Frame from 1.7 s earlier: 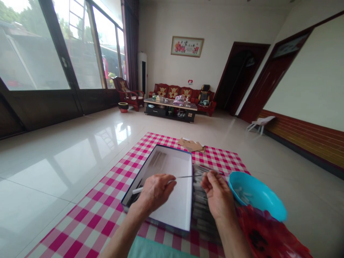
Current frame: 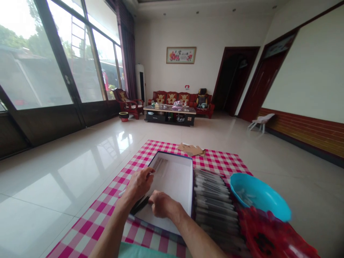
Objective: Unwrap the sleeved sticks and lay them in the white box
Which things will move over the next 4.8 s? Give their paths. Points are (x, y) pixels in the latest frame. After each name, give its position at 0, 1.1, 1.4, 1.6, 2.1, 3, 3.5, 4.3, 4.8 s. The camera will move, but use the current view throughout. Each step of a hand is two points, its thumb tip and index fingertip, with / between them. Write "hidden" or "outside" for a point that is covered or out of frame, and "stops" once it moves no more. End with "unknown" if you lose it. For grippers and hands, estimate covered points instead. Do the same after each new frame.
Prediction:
translucent pen-like sleeve: (137, 184) (124, 199) (120, 203) (137, 198) (168, 194) (190, 195) (193, 200) stops
thin black stick: (141, 205) (142, 212) hidden hidden hidden hidden hidden hidden hidden
left hand: (151, 174)/(155, 171) (136, 194)/(138, 193) (140, 190)/(140, 187) (155, 186)/(155, 178) (157, 165)/(162, 166) (190, 195)/(194, 189) (196, 195)/(200, 207) (199, 197)/(197, 202) (194, 197)/(198, 199)
right hand: (147, 208)/(149, 205) (157, 223)/(149, 225) (160, 208)/(154, 208) (176, 192)/(172, 188) (176, 200)/(173, 197) (199, 186)/(194, 186) (202, 189)/(195, 189) (205, 186)/(198, 186) (200, 187)/(195, 186)

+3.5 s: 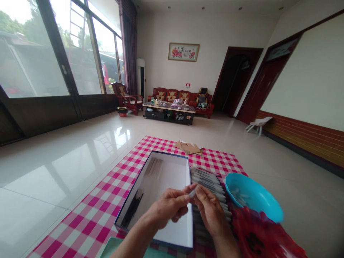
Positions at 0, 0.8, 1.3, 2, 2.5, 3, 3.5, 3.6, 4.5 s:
translucent pen-like sleeve: (187, 199) (188, 198) (186, 196) (186, 199) (187, 209) (195, 188) (193, 220) (192, 219) (188, 209)
left hand: (191, 194)/(194, 206) (193, 196)/(191, 201) (189, 195)/(193, 198) (194, 195)/(192, 197) (193, 198)/(201, 201) (198, 190)/(203, 190) (203, 205)/(206, 220) (200, 203)/(204, 213) (183, 209)/(184, 209)
right hand: (197, 188)/(190, 187) (201, 185)/(193, 185) (195, 185)/(191, 184) (197, 186)/(193, 184) (201, 192)/(197, 189) (206, 178)/(199, 176) (249, 182)/(242, 185) (246, 179)/(240, 180) (202, 203)/(203, 197)

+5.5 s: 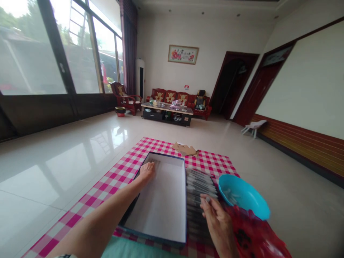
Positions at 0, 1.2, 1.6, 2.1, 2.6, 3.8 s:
translucent pen-like sleeve: hidden hidden (199, 205) (183, 190) (182, 185) (160, 176)
left hand: (158, 169)/(156, 166) (174, 204)/(177, 200) (175, 209)/(179, 205) (181, 190)/(181, 185) (170, 177)/(169, 178) (159, 175)/(159, 174)
right hand: (204, 200)/(201, 196) (222, 196)/(219, 195) (203, 205)/(199, 203) (190, 195)/(187, 193) (195, 192)/(195, 187) (197, 184)/(194, 182)

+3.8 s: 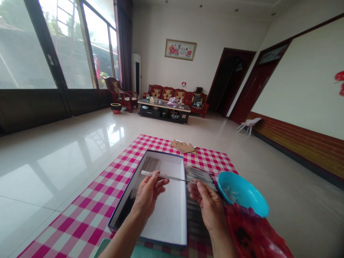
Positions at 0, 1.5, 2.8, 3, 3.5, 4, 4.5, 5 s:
translucent pen-like sleeve: (160, 176) (132, 165) (174, 193) (173, 196) (167, 188) (168, 189) (168, 190) (165, 188)
thin black stick: (182, 180) (132, 210) hidden hidden hidden hidden hidden hidden
left hand: (158, 174)/(159, 173) (131, 164)/(131, 164) (176, 197)/(177, 204) (179, 197)/(178, 207) (172, 193)/(176, 186) (171, 193)/(174, 187) (171, 193)/(174, 186) (168, 191)/(171, 184)
right hand: (199, 183)/(195, 181) (141, 185)/(142, 186) (186, 180)/(181, 178) (196, 175)/(192, 172) (231, 187)/(228, 183) (239, 212)/(224, 204) (233, 217)/(232, 221) (224, 225)/(226, 222)

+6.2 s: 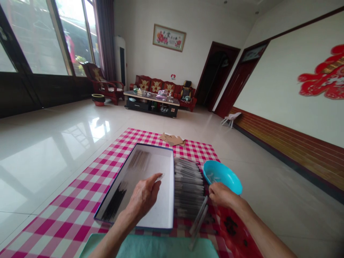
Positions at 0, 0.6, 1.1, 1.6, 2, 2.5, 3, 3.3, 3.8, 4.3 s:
translucent pen-like sleeve: (156, 180) (160, 184) (170, 188) (156, 176) (140, 156) hidden hidden hidden hidden hidden
sleeved pen-like stick: (199, 214) (199, 214) (199, 214) (199, 214) (199, 214) (199, 214) (203, 215) (205, 215) (188, 194) (170, 188)
left hand: (158, 182)/(162, 175) (163, 186)/(167, 184) (169, 189)/(172, 182) (160, 172)/(161, 178) (147, 158)/(144, 156) (193, 196)/(191, 198) (208, 241)/(206, 239) (205, 238)/(203, 233) (184, 197)/(184, 199) (178, 186)/(179, 188)

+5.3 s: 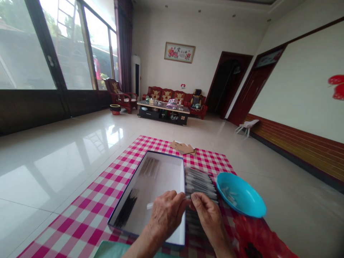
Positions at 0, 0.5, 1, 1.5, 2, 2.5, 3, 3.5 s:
left hand: (185, 200)/(183, 203) (186, 201)/(183, 203) (185, 201)/(183, 204) (185, 200)/(182, 203) (184, 200)/(182, 202) (183, 202)/(184, 202) (188, 207)/(187, 206) (189, 208)/(189, 208)
right hand: (194, 197)/(190, 198) (193, 197)/(190, 199) (193, 198)/(190, 196) (192, 199)/(189, 194) (192, 198)/(190, 196) (234, 214)/(231, 212) (225, 217)/(221, 211) (196, 207)/(193, 205)

